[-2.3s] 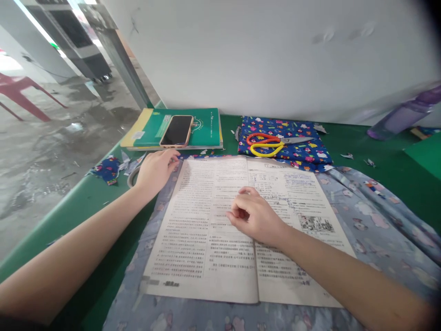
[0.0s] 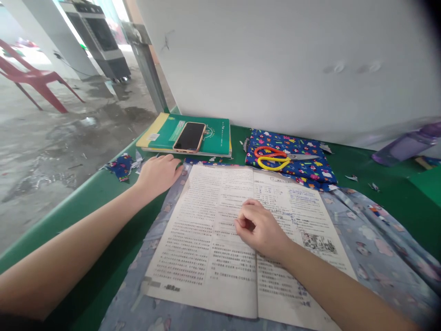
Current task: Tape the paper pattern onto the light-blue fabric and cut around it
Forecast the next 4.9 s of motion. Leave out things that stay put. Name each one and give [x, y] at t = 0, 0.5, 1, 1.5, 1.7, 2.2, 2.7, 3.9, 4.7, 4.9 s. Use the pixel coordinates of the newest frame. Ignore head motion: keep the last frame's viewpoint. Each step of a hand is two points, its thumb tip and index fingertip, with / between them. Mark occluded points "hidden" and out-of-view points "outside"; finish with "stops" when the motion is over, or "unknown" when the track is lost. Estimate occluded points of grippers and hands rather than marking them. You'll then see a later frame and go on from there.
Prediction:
light-blue patterned fabric: [367, 253] [367, 253] [368, 253] [375, 258] [368, 253] [360, 247] [358, 247] [357, 247] [360, 249] [363, 252]
small white tape backing strip: hidden hidden hidden hidden hidden hidden hidden hidden [204, 153] [231, 140]
left hand: [183, 166]/[178, 166] [185, 164]/[187, 163] [188, 171]/[183, 177] [189, 171]/[187, 171] [188, 170]/[186, 170] [188, 170]/[187, 172] [188, 170]/[188, 174] [188, 170]/[187, 170] [186, 170]/[185, 170] [188, 171]/[187, 166]
right hand: [241, 222]/[248, 229] [240, 222]/[247, 230] [235, 221]/[242, 228] [203, 172]/[201, 174] [196, 169]/[194, 169] [195, 169]/[193, 172] [194, 169]/[194, 173] [195, 170]/[194, 172] [207, 156]/[206, 159] [236, 145]/[233, 146]

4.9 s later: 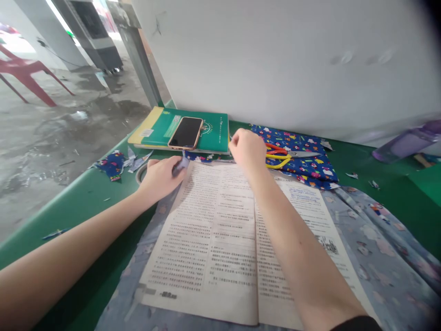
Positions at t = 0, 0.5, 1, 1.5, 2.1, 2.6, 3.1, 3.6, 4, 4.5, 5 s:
light-blue patterned fabric: [367, 254] [367, 254] [372, 260] [375, 262] [376, 264] [374, 262] [371, 259] stops
small white tape backing strip: [229, 137] [241, 140] stops
left hand: [184, 169]/[184, 164] [183, 169]/[177, 156] [188, 168]/[185, 160] [195, 179]/[192, 161] [194, 180]/[193, 163] [190, 174]/[189, 159] [178, 164]/[178, 166] [182, 172]/[174, 177] [183, 171]/[179, 169] [184, 170]/[180, 160] [185, 167]/[183, 161]
right hand: [235, 142]/[232, 143] [246, 147]/[240, 148] [236, 158]/[229, 149] [229, 177]/[230, 158] [228, 185]/[231, 167] [229, 184]/[231, 169] [229, 184]/[230, 169] [229, 184]/[229, 169] [229, 184]/[229, 169] [221, 176]/[220, 165] [196, 174]/[196, 164]

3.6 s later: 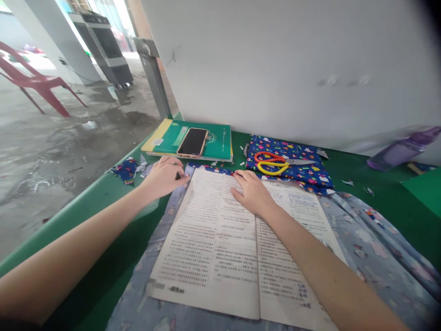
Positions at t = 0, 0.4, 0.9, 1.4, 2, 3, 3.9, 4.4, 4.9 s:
left hand: [190, 177]/[182, 182] [190, 176]/[186, 175] [192, 175]/[187, 167] [192, 172]/[189, 168] [200, 182]/[197, 177] [198, 180]/[198, 166] [209, 184]/[205, 169] stops
right hand: [232, 188]/[232, 174] [232, 188]/[232, 175] [225, 181]/[224, 171] [201, 179]/[202, 170] [199, 179]/[199, 170] [199, 182]/[200, 174] [217, 182]/[211, 173] [215, 179]/[209, 173] [217, 175]/[204, 169]

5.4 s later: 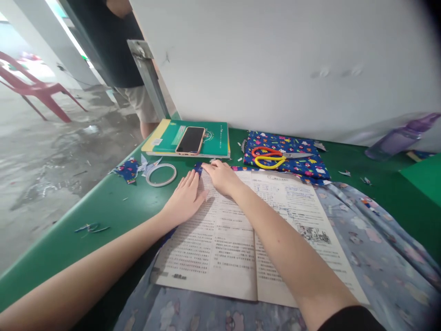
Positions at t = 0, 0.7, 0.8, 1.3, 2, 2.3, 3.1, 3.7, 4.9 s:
left hand: [206, 191]/[198, 173] [167, 252]/[168, 227] [163, 255]/[167, 229] [148, 275]/[167, 244] [162, 286]/[184, 250] [172, 191]/[177, 182] [209, 173]/[205, 163] [214, 180]/[208, 166] [215, 178]/[208, 164]
right hand: [213, 173]/[202, 165] [214, 174]/[202, 167] [214, 174]/[201, 167] [206, 179]/[201, 167] [183, 198]/[201, 167] [186, 195]/[202, 167] [199, 195]/[198, 166] [241, 183]/[248, 169] [245, 180]/[247, 169]

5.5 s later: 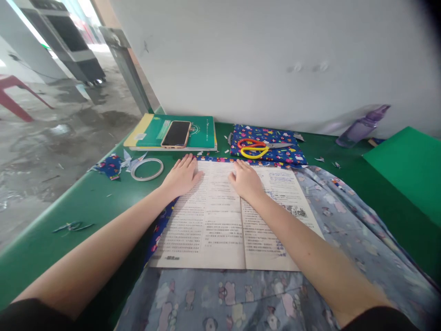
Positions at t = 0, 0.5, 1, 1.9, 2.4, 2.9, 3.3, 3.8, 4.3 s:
white tape roll: [147, 169] [147, 169] [147, 169] [150, 167] [180, 161] [182, 165] [188, 170] [188, 165] [175, 162]
light-blue patterned fabric: [337, 224] [335, 223] [327, 217] [328, 214] stops
left hand: [201, 172]/[196, 159] [205, 170]/[198, 161] [206, 170]/[196, 158] [161, 176]/[149, 178] [187, 172]/[185, 173] [190, 179]/[193, 171] [195, 183]/[191, 177] [192, 182]/[192, 179] [186, 175]/[184, 174]
right hand: [233, 173]/[234, 162] [229, 170]/[231, 163] [209, 174]/[208, 162] [208, 173]/[207, 163] [208, 169]/[202, 160] [205, 176]/[198, 159] [202, 180]/[197, 179] [204, 175]/[198, 167] [193, 188]/[187, 176]

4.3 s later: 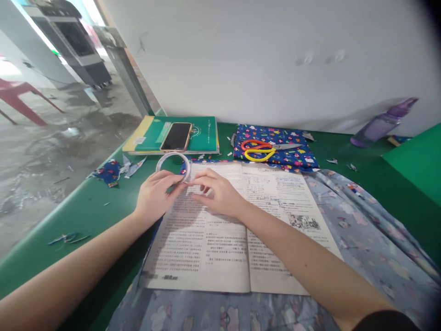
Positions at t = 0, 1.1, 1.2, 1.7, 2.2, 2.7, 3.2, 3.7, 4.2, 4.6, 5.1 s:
white tape roll: [173, 169] [177, 172] [178, 172] [181, 174] [181, 177] [183, 179] [183, 177] [168, 168] [158, 169] [152, 168] [152, 168]
left hand: [184, 182]/[183, 181] [189, 189]/[189, 186] [189, 189]/[190, 187] [191, 189]/[191, 187] [191, 190]/[191, 191] [190, 192]/[190, 195] [188, 189]/[188, 192] [174, 178]/[176, 180] [163, 174]/[164, 175] [172, 170]/[177, 163] [186, 161]/[192, 153]
right hand: [191, 199]/[185, 185] [193, 196]/[195, 187] [193, 197]/[196, 188] [195, 187]/[197, 189] [192, 193]/[197, 192] [194, 192]/[198, 196] [195, 190]/[198, 195] [197, 191]/[198, 196] [206, 180]/[200, 181] [205, 182]/[200, 185] [208, 178]/[202, 179]

